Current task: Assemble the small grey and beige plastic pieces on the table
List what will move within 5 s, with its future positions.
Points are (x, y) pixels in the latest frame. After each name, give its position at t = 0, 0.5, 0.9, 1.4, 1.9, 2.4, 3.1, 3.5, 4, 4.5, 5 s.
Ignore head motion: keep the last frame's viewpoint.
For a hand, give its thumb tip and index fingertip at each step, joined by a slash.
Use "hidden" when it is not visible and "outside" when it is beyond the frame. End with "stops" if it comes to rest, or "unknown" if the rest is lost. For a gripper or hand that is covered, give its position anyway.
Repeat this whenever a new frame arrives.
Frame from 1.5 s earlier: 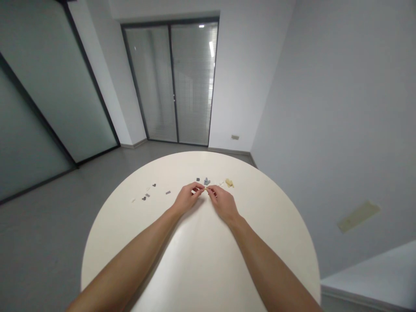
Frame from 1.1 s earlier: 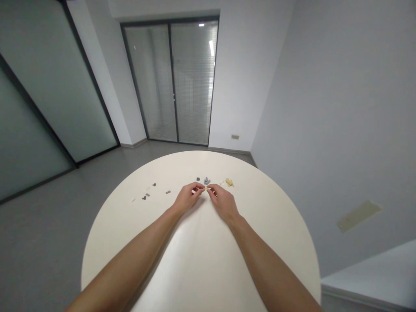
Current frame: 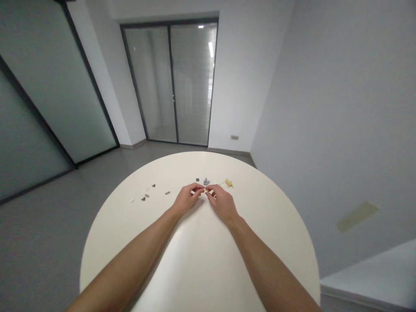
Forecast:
small beige plastic piece: (205, 191) (207, 189) (231, 183) (229, 183) (229, 183) (229, 184) hidden hidden hidden hidden hidden
small grey rectangular plastic piece: (167, 193) (167, 193) (167, 193) (167, 193) (167, 193) (167, 193) (167, 193) (183, 195) (205, 197) (200, 195) (202, 193)
left hand: (203, 190)/(206, 190) (202, 190)/(204, 190) (203, 193)/(204, 196) (203, 194)/(204, 197) (203, 194)/(204, 197) (203, 194)/(204, 197) (192, 190)/(193, 191) (195, 193)/(188, 186) (205, 203)/(209, 186) (195, 197)/(201, 192) (202, 198)/(206, 194)
right hand: (208, 193)/(205, 189) (209, 192)/(206, 191) (233, 183)/(233, 183) (232, 182)/(232, 183) (230, 182)/(231, 182) (230, 182)/(232, 183) (211, 196)/(209, 195) (212, 196)/(209, 195) (212, 196)/(209, 195) (212, 196)/(209, 196) (209, 197)/(207, 198)

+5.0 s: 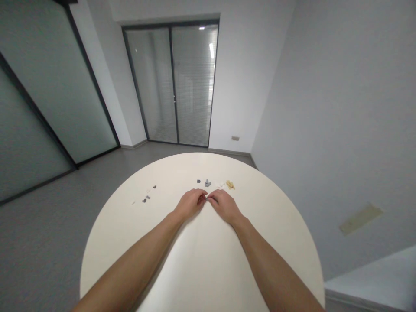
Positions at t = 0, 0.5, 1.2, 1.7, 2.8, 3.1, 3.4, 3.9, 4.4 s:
left hand: (204, 200)/(207, 196) (205, 195)/(205, 198) stops
right hand: (210, 199)/(208, 200) (211, 193)/(208, 193) (210, 196)/(206, 191) (209, 195)/(206, 190) (211, 193)/(210, 193) stops

